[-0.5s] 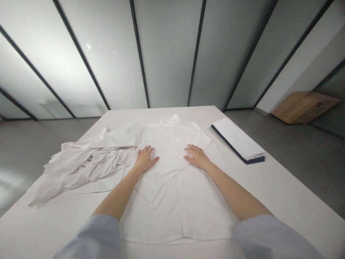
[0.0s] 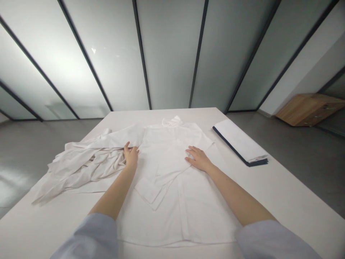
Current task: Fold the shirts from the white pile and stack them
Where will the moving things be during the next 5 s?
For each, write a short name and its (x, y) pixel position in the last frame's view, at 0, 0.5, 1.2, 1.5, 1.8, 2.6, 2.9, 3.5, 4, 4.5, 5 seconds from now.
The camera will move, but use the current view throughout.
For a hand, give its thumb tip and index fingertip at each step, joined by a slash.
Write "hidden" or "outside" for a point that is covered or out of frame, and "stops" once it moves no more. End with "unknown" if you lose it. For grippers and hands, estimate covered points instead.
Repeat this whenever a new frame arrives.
left hand: (135, 146)/(130, 142) (129, 132)/(123, 128) (169, 158)/(171, 152) (170, 158)/(171, 153) (169, 159)/(172, 155) (161, 150)/(163, 146) (157, 145)/(158, 144) (147, 131)/(147, 132) (143, 134)/(141, 133) (148, 132)/(148, 128) (176, 173)/(182, 158)
right hand: (186, 158)/(185, 151) (186, 158)/(185, 151) (192, 145)/(190, 142) (174, 136)/(176, 132) (170, 138)/(168, 134) (230, 150)/(236, 146) (232, 156)/(232, 147) (232, 165)/(227, 163) (212, 176)/(208, 170) (220, 191)/(214, 179) (219, 170)/(217, 167)

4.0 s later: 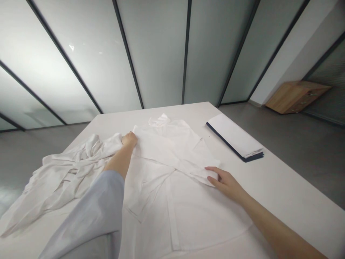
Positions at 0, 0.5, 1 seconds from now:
left hand: (134, 137)/(132, 136) (138, 135)/(139, 130) (171, 177)/(177, 160)
right hand: (209, 178)/(204, 171) (218, 193)/(211, 180) (216, 170)/(213, 166)

